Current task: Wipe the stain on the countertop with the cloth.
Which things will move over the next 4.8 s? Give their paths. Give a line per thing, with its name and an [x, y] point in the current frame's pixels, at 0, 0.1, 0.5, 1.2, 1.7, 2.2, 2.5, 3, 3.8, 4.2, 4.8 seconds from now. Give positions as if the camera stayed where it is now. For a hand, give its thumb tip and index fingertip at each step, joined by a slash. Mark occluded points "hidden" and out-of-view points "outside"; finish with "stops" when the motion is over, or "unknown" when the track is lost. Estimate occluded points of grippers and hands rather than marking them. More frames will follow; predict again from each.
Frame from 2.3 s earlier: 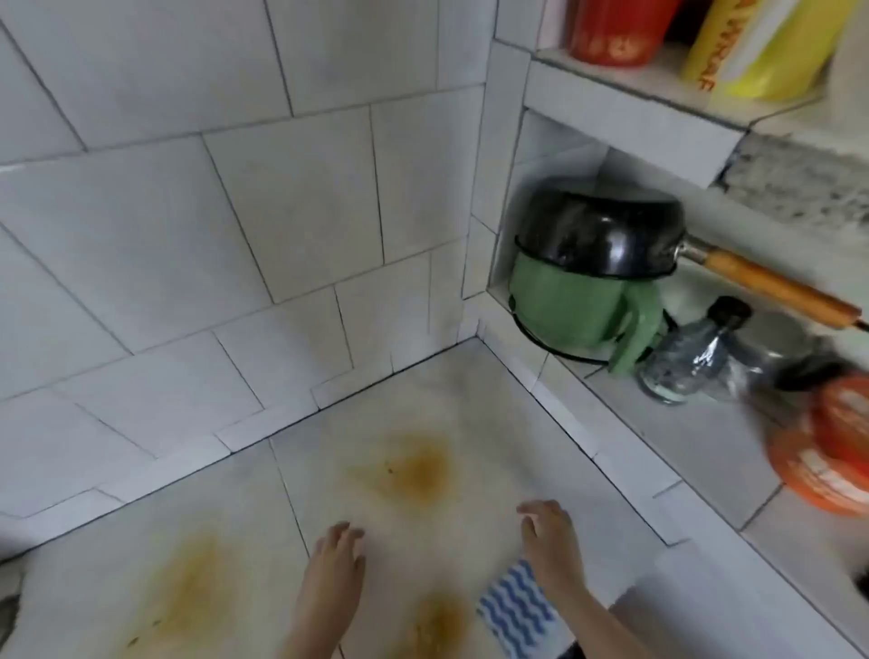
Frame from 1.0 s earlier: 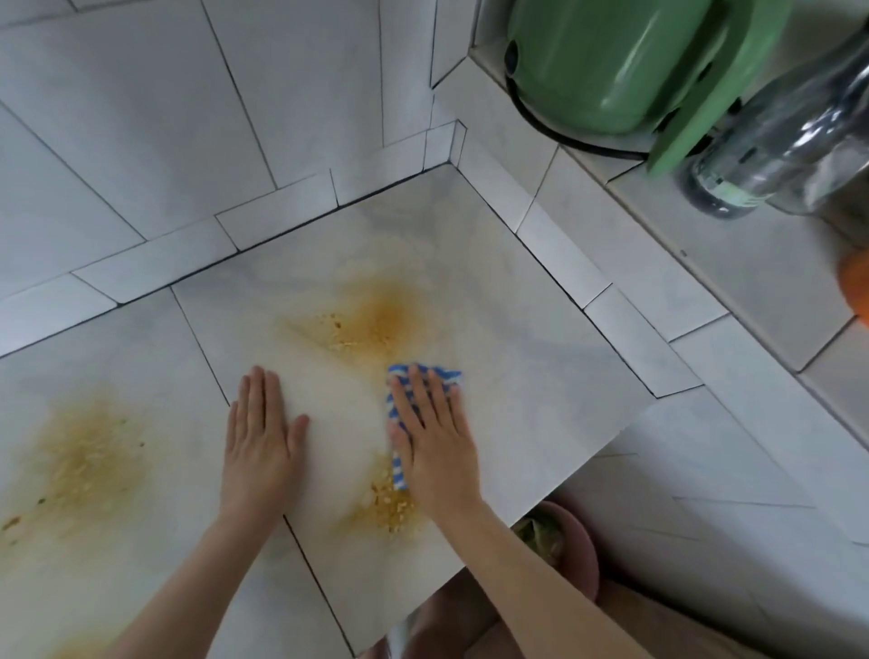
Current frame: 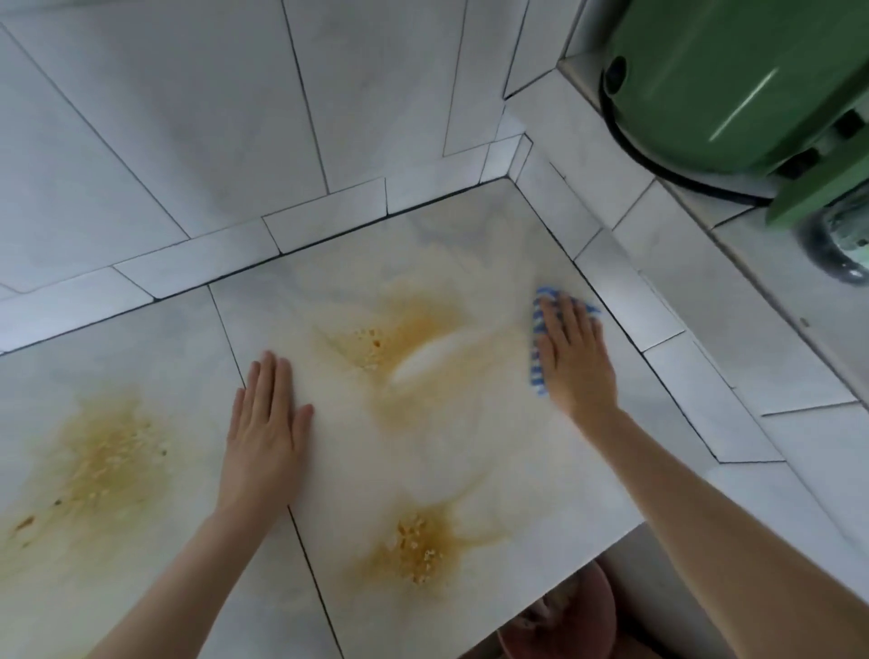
blue and white striped cloth: [562, 340] [555, 309] [401, 368] [427, 283] [409, 244] [425, 260] [317, 334] [489, 330] [384, 573] [568, 481] [445, 584]
left hand: [308, 404]/[278, 356] [307, 404]/[279, 356] [308, 402]/[278, 358] [307, 401]/[280, 358] [306, 401]/[279, 357] [301, 418]/[279, 376] [294, 446]/[278, 402] [297, 464]/[276, 416] [288, 499]/[279, 445] [295, 506]/[279, 449] [297, 506]/[281, 448]
right hand: [545, 340]/[552, 309] [541, 306]/[556, 275] [384, 376]/[373, 344] [414, 294]/[407, 271] [391, 237]/[403, 211] [408, 259]/[416, 229] [299, 338]/[298, 308] [475, 331]/[481, 299] [355, 573]/[355, 512] [554, 469]/[562, 431] [420, 582]/[422, 522]

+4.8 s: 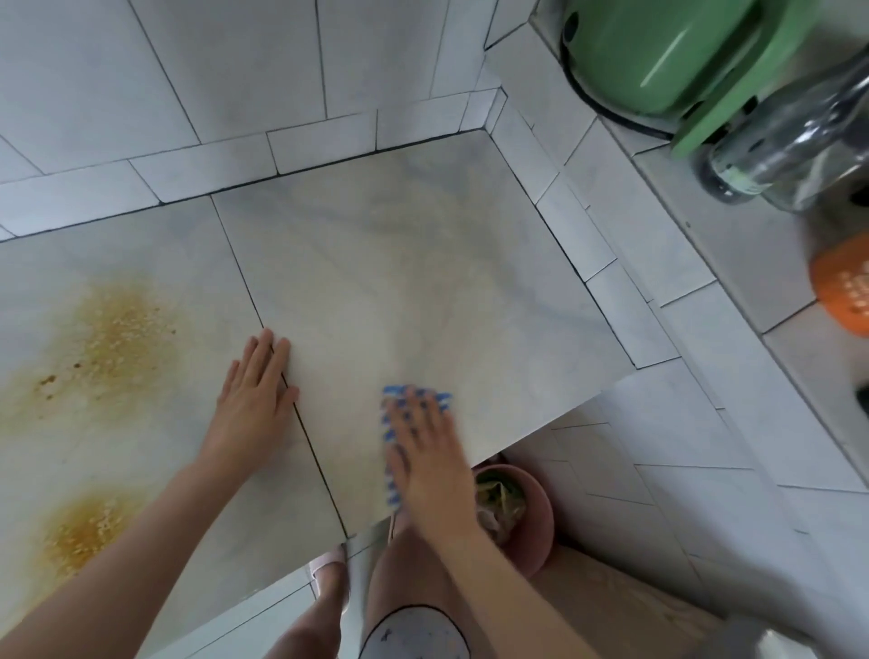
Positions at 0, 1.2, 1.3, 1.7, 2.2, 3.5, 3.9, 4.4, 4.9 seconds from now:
blue and white striped cloth: [415, 443] [545, 395] [489, 415] [350, 470] [267, 422] [250, 312] [116, 436] [68, 339] [182, 241]
left hand: [292, 382]/[279, 335] [290, 384]/[280, 337] [288, 382]/[281, 339] [267, 415]/[280, 375] [131, 453]/[160, 420] outside outside outside outside
right hand: [395, 443]/[398, 401] [534, 392]/[550, 366] [475, 411]/[489, 379] [326, 473]/[326, 426] [239, 417]/[257, 376] [224, 310]/[241, 271] [98, 446]/[85, 410] [30, 346]/[40, 310] [148, 237]/[172, 203]

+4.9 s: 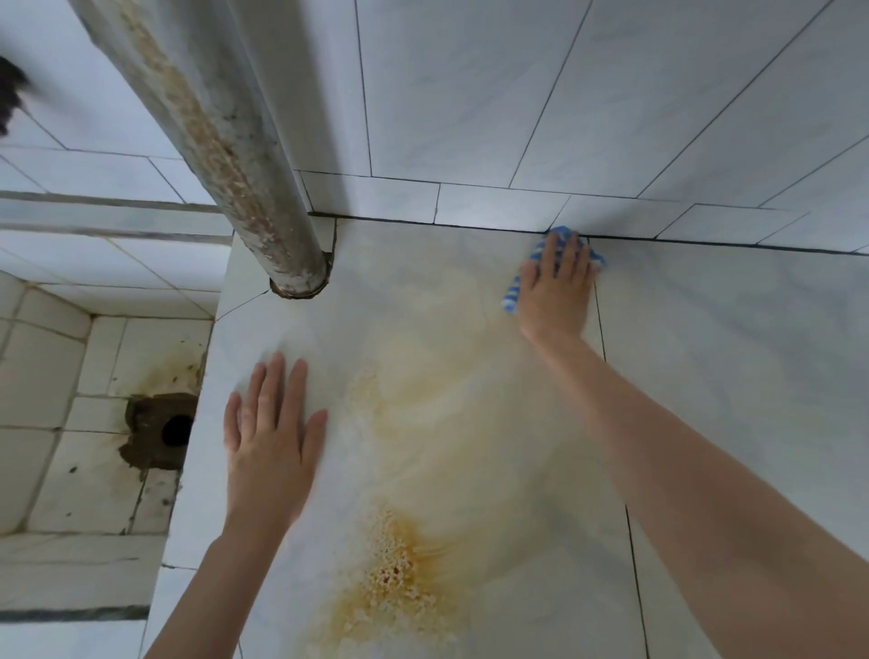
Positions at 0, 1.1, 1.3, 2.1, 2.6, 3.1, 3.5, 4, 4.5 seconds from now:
blue and white striped cloth: [551, 273] [573, 374] [446, 474] [365, 618] [593, 578] [405, 627] [535, 446] [489, 428] [347, 463]
left hand: [318, 410]/[293, 365] [311, 490]/[293, 435] [306, 517]/[291, 460] [255, 576]/[261, 510] [253, 587]/[254, 522] [246, 587]/[248, 525] [247, 578]/[248, 522] [273, 505]/[273, 453] [265, 521]/[264, 466]
right hand: [532, 261]/[555, 235] [556, 372]/[566, 332] [430, 477]/[426, 427] [334, 621]/[338, 555] [577, 577]/[600, 525] [384, 637]/[384, 568] [517, 442]/[534, 398] [472, 434]/[474, 398] [332, 472]/[326, 424]

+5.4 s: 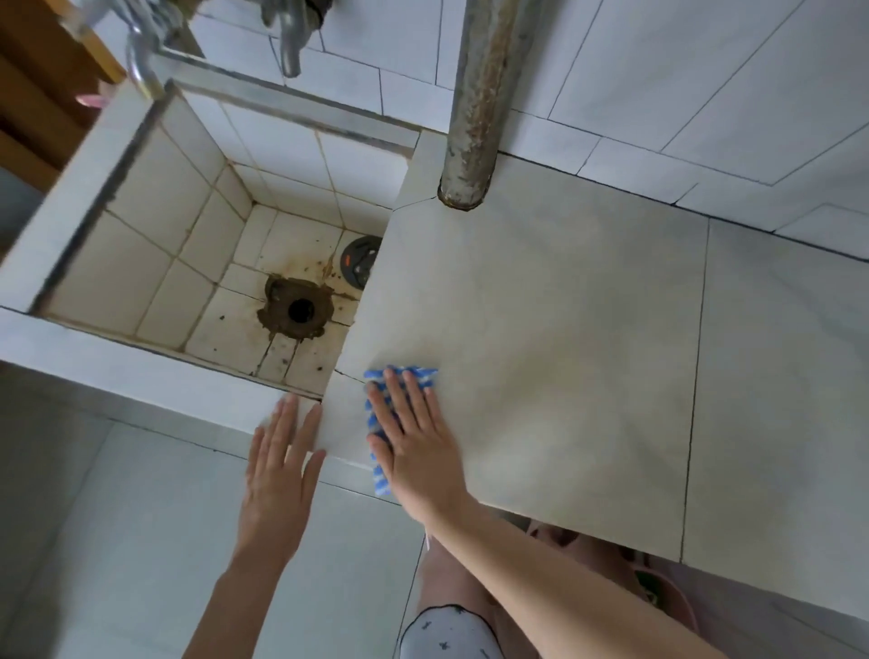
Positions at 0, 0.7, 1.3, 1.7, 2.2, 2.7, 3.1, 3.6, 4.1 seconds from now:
blue and white striped cloth: [402, 424] [379, 385] [377, 378] [404, 395] [394, 365] [393, 372] [398, 374] [410, 376] [392, 390]
left hand: [318, 447]/[312, 405] [385, 450]/[387, 423] [376, 436]/[379, 420] [384, 399]/[392, 384] [374, 334]/[379, 326] [362, 372]/[366, 352] [382, 351]/[379, 343] [389, 362]/[387, 344] [289, 403]/[236, 374]
right hand: [377, 429]/[378, 386] [417, 444]/[399, 425] [415, 417]/[411, 418] [429, 383]/[420, 383] [423, 317]/[419, 319] [433, 354]/[428, 340] [414, 353]/[412, 345] [436, 352]/[433, 337] [376, 396]/[365, 356]

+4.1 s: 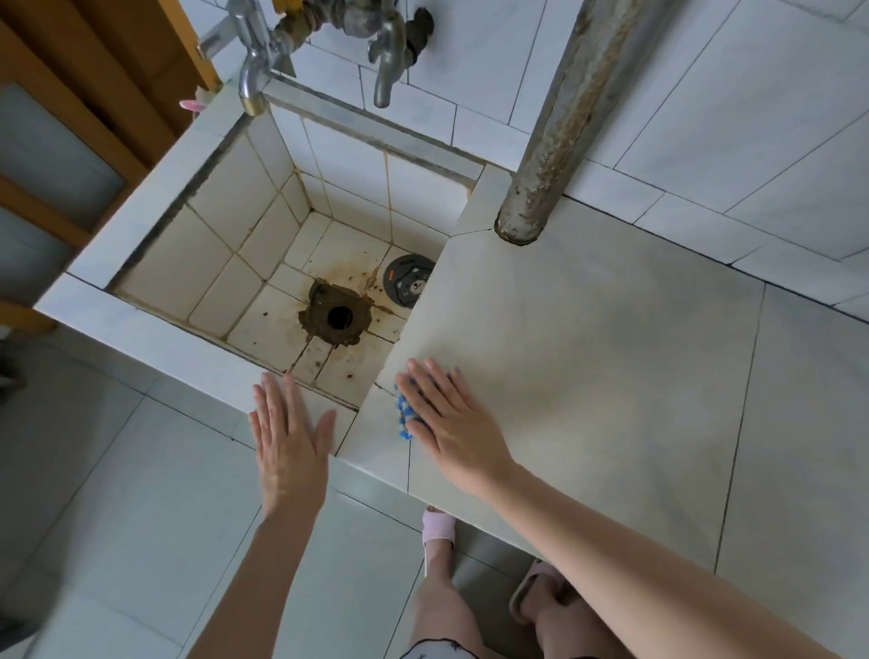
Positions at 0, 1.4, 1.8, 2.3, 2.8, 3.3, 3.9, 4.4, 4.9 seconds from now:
blue and white striped cloth: [428, 412] [454, 313] [393, 412] [470, 271] [449, 285] [453, 290] [490, 359] [465, 429] [537, 371]
left hand: [328, 409]/[283, 374] [327, 407]/[285, 377] [328, 409]/[284, 377] [328, 408]/[286, 378] [329, 407]/[286, 377] [328, 408]/[286, 376] [329, 407]/[287, 375] [392, 413]/[363, 373] [415, 421]/[403, 378]
right hand: [412, 415]/[406, 374] [441, 325]/[446, 295] [386, 416]/[375, 379] [461, 279]/[466, 250] [441, 308]/[443, 280] [439, 314]/[445, 287] [486, 383]/[482, 353] [451, 470]/[451, 423] [530, 390]/[527, 365]

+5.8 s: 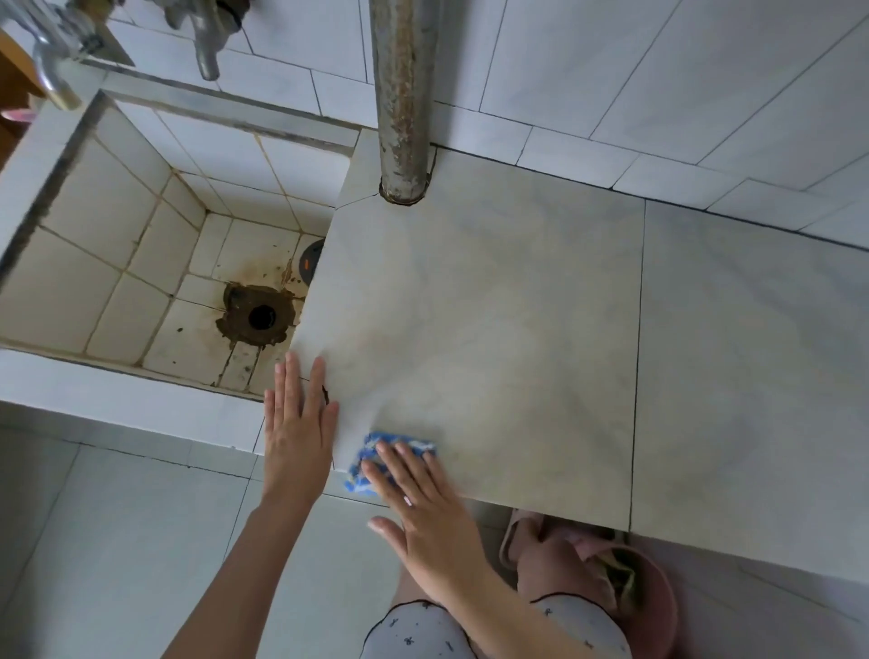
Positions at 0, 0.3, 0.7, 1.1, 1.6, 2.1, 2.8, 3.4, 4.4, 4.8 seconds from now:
blue and white striped cloth: [390, 462] [576, 453] [400, 457] [623, 506] [491, 424] [446, 408] [429, 442] [442, 469] [455, 418] [572, 366]
left hand: [330, 401]/[312, 360] [331, 402]/[312, 364] [331, 403]/[313, 365] [354, 415]/[323, 373] [377, 402]/[361, 355] [376, 402]/[361, 356] [378, 402]/[362, 355] [373, 401]/[362, 354] [374, 404]/[352, 354] [379, 383]/[358, 336]
right hand: [369, 512]/[373, 455] [552, 475]/[573, 445] [377, 495]/[389, 446] [593, 520]/[625, 491] [475, 451]/[476, 419] [427, 432]/[428, 396] [411, 473]/[414, 431] [416, 506]/[426, 460] [445, 444]/[442, 415] [548, 377]/[557, 358]

